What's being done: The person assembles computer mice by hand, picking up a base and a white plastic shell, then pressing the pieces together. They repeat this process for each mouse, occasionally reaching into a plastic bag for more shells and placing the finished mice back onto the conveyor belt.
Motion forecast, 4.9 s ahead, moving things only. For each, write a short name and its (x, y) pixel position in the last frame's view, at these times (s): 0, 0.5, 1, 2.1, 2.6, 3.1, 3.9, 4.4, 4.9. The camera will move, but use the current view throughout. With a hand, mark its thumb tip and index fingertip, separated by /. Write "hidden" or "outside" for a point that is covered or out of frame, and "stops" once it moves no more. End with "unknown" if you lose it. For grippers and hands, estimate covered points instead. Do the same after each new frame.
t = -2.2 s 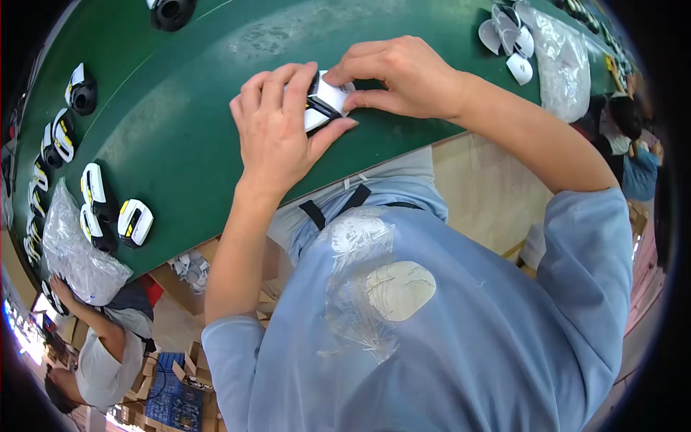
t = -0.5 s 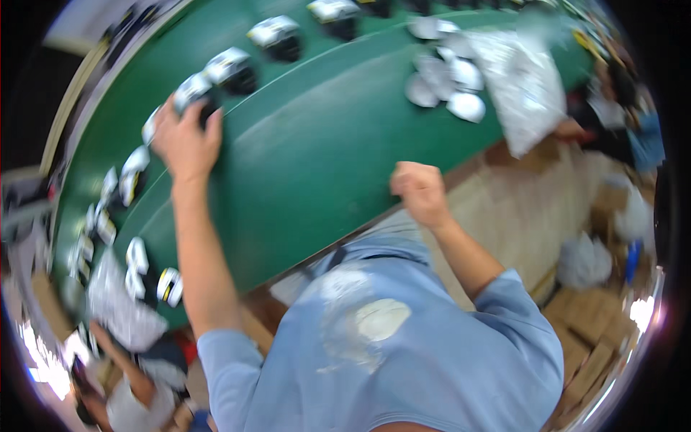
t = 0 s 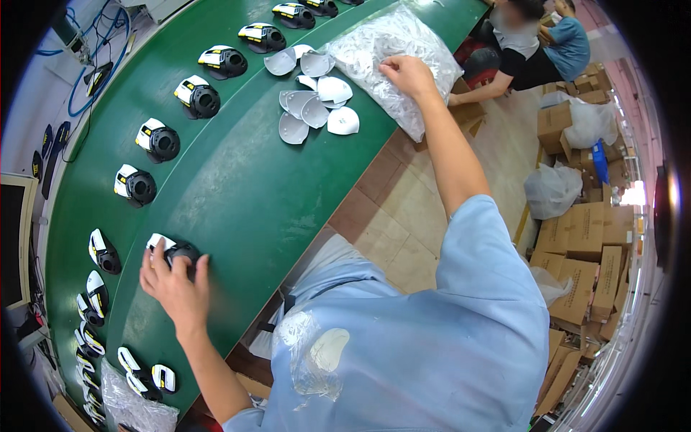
black, white and yellow mouse body: (173, 255) (193, 261) (207, 278) (197, 278) (187, 285) (189, 282) stops
white curved plastic shell: (293, 127) (293, 127) (293, 127) (293, 127) (293, 127) (293, 127) (269, 153) (198, 252) (203, 255)
small clear plastic insert: hidden hidden hidden (417, 54) (193, 263) (204, 264) hidden hidden hidden
left hand: (198, 258)/(183, 264) (213, 269)/(177, 239) (223, 286)/(182, 255) (213, 276)/(180, 262) (218, 267)/(176, 256) (221, 268)/(188, 254) (213, 273)/(180, 261) (223, 272)/(181, 258) (225, 270)/(182, 255)
right hand: (383, 65)/(385, 59) (393, 59)/(393, 51) (388, 62)/(392, 56) (402, 47)/(405, 42) (201, 254)/(197, 248) (222, 267)/(208, 260) (276, 161)/(272, 147) (209, 241)/(198, 225) (228, 252)/(208, 242)

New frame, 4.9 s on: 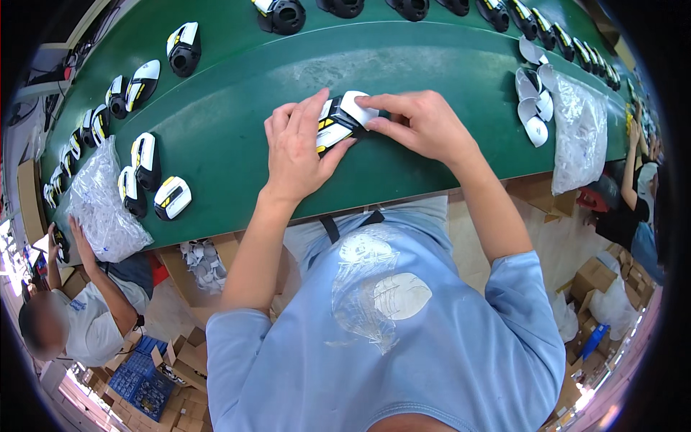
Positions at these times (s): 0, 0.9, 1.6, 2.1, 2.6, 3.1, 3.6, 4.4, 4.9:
black, white and yellow mouse body: (339, 121) (338, 126) (337, 126) (340, 126) (344, 128) (338, 126) (337, 124) (307, 106) (232, 18)
white curved plastic shell: (358, 108) (361, 120) (360, 119) (361, 120) (362, 121) (357, 120) (357, 119) (327, 98) hidden
left hand: (348, 139)/(327, 89) (342, 144)/(322, 82) (347, 145)/(332, 84) (352, 146)/(335, 86) (363, 150)/(344, 93) (361, 135)/(348, 99) (360, 138)/(347, 104) (321, 114)/(304, 82) (296, 23)/(280, 11)
right hand: (374, 127)/(363, 103) (365, 143)/(347, 102) (365, 141)/(351, 101) (375, 135)/(361, 108) (380, 138)/(364, 113) (367, 100)/(363, 92) (436, 92)/(427, 133) (378, 139)/(369, 125) (413, 154)/(413, 145)

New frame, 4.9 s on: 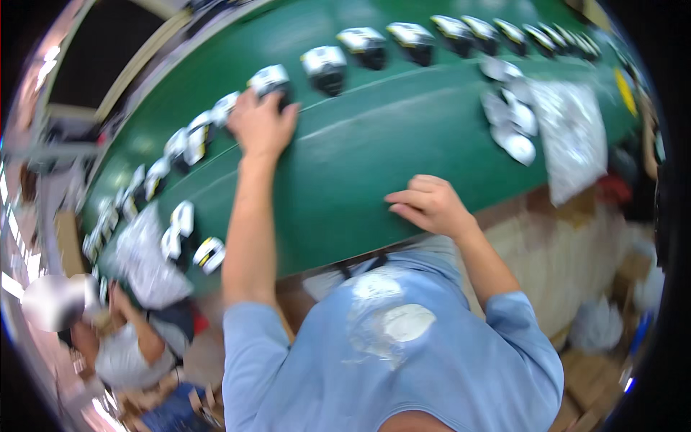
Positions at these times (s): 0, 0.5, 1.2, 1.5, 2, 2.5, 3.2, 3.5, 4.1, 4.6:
black, white and yellow mouse body: (271, 87) (337, 155) (348, 166) (342, 174) (346, 182) stops
white curved plastic shell: (519, 149) (519, 149) (519, 149) (519, 149) (519, 149) (519, 149) (519, 149) (510, 143) (363, 167) (365, 169)
small clear plastic insert: hidden hidden (559, 108) (570, 97) (355, 165) (358, 170) hidden hidden hidden hidden
left hand: (283, 104)/(268, 96) (332, 166)/(312, 155) (332, 179)/(318, 143) (330, 184)/(315, 151) (352, 190)/(347, 153) (350, 193)/(350, 168) (343, 190)/(343, 166) (340, 190)/(337, 167) (352, 191)/(344, 160) (354, 192)/(344, 159)
right hand: (398, 201)/(396, 193) (548, 117)/(552, 116) (559, 110)/(560, 108) (562, 98)/(560, 93) (369, 165)/(360, 162) (367, 171)/(354, 158) (357, 187)/(351, 166) (511, 138)/(531, 127) (375, 168)/(367, 151) (371, 185)/(356, 154)

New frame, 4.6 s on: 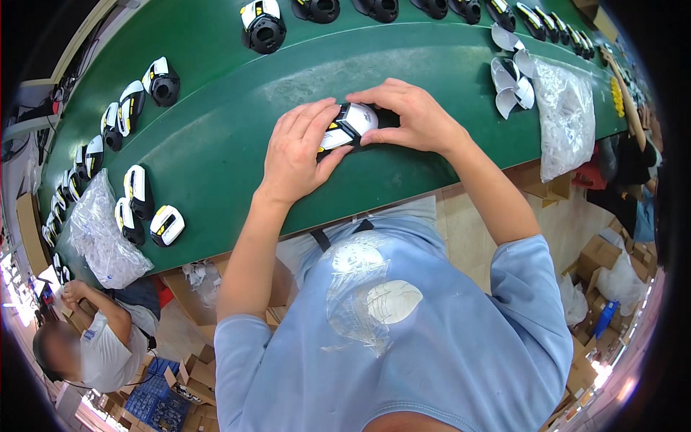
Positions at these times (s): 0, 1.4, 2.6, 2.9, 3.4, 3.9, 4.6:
black, white and yellow mouse body: (340, 129) (340, 125) (147, 76) stops
black, white and yellow mouse body: (262, 26) (262, 26) (336, 89) (326, 107) (337, 132) (330, 127) (331, 125)
small clear plastic insert: hidden hidden hidden hidden (367, 110) (340, 127) hidden
left hand: (342, 145)/(336, 106) (359, 138)/(343, 104) (373, 126)/(355, 76) (348, 131)/(324, 82) (343, 148)/(321, 101) (338, 145)/(333, 104) (337, 143)/(328, 103)
right hand: (364, 139)/(350, 101) (474, 62)/(440, 111) (566, 98)/(566, 95) (588, 118)/(587, 111) (381, 127)/(378, 116) (347, 132)/(354, 125) (348, 142)/(341, 121)

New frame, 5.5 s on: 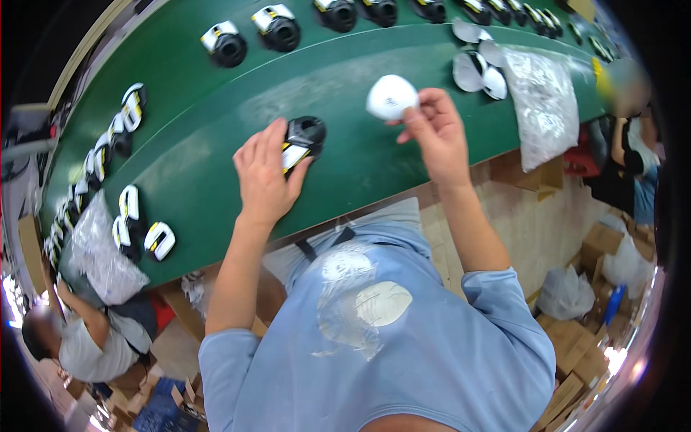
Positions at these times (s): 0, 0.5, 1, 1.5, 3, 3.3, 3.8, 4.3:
black, white and yellow mouse body: (299, 144) (295, 149) (301, 149) (319, 141) (311, 138) (305, 153) stops
white curved plastic shell: (392, 97) (299, 141) (307, 143) (323, 137) (322, 129) (313, 148) stops
left hand: (304, 158)/(283, 119) (303, 165)/(290, 122) (309, 168)/(287, 120) (329, 157)/(311, 116) (350, 146)/(331, 115) (318, 167)/(302, 124) (321, 165)/(302, 131) (325, 172)/(303, 128)
right hand: (406, 109)/(408, 90) (318, 139)/(310, 114) (320, 160)/(302, 127) (348, 140)/(333, 117) (362, 127)/(345, 104) (337, 155)/(321, 128) (330, 160)/(317, 135) (327, 162)/(315, 136)

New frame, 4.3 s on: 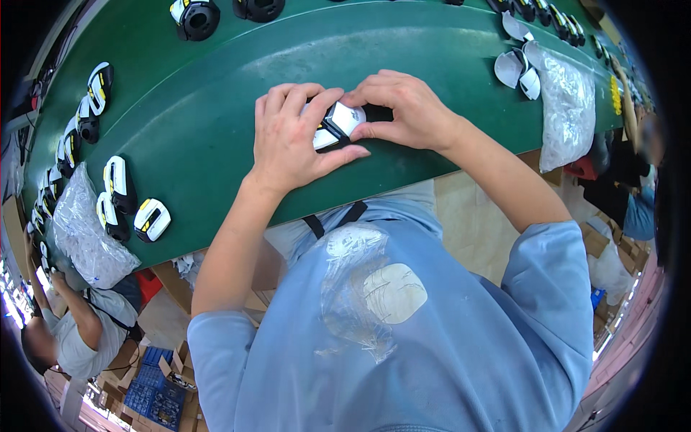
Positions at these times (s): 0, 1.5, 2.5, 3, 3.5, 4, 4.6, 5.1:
black, white and yellow mouse body: (331, 124) (203, 78) (116, 82) stops
black, white and yellow mouse body: (258, 6) (258, 6) (323, 81) (325, 97) (332, 116) (341, 114) (337, 110) (345, 114)
white curved plastic shell: (348, 118) (210, 59) hidden hidden hidden hidden hidden hidden
small clear plastic insert: hidden hidden hidden hidden (334, 100) (335, 122) (341, 119) (351, 99)
left hand: (353, 144)/(336, 92) (235, 68)/(196, 53) (359, 112)/(344, 69) (345, 117)/(317, 77) (336, 134)/(333, 98) (332, 125)/(340, 93) (327, 115)/(336, 98) (352, 121)/(345, 84)
right hand: (358, 134)/(347, 103) (496, 116)/(475, 148) (557, 94)/(558, 86) (587, 103)/(588, 97) (345, 97)/(337, 93) (348, 127)/(358, 108) (346, 115)/(349, 107) (360, 108)/(363, 103)

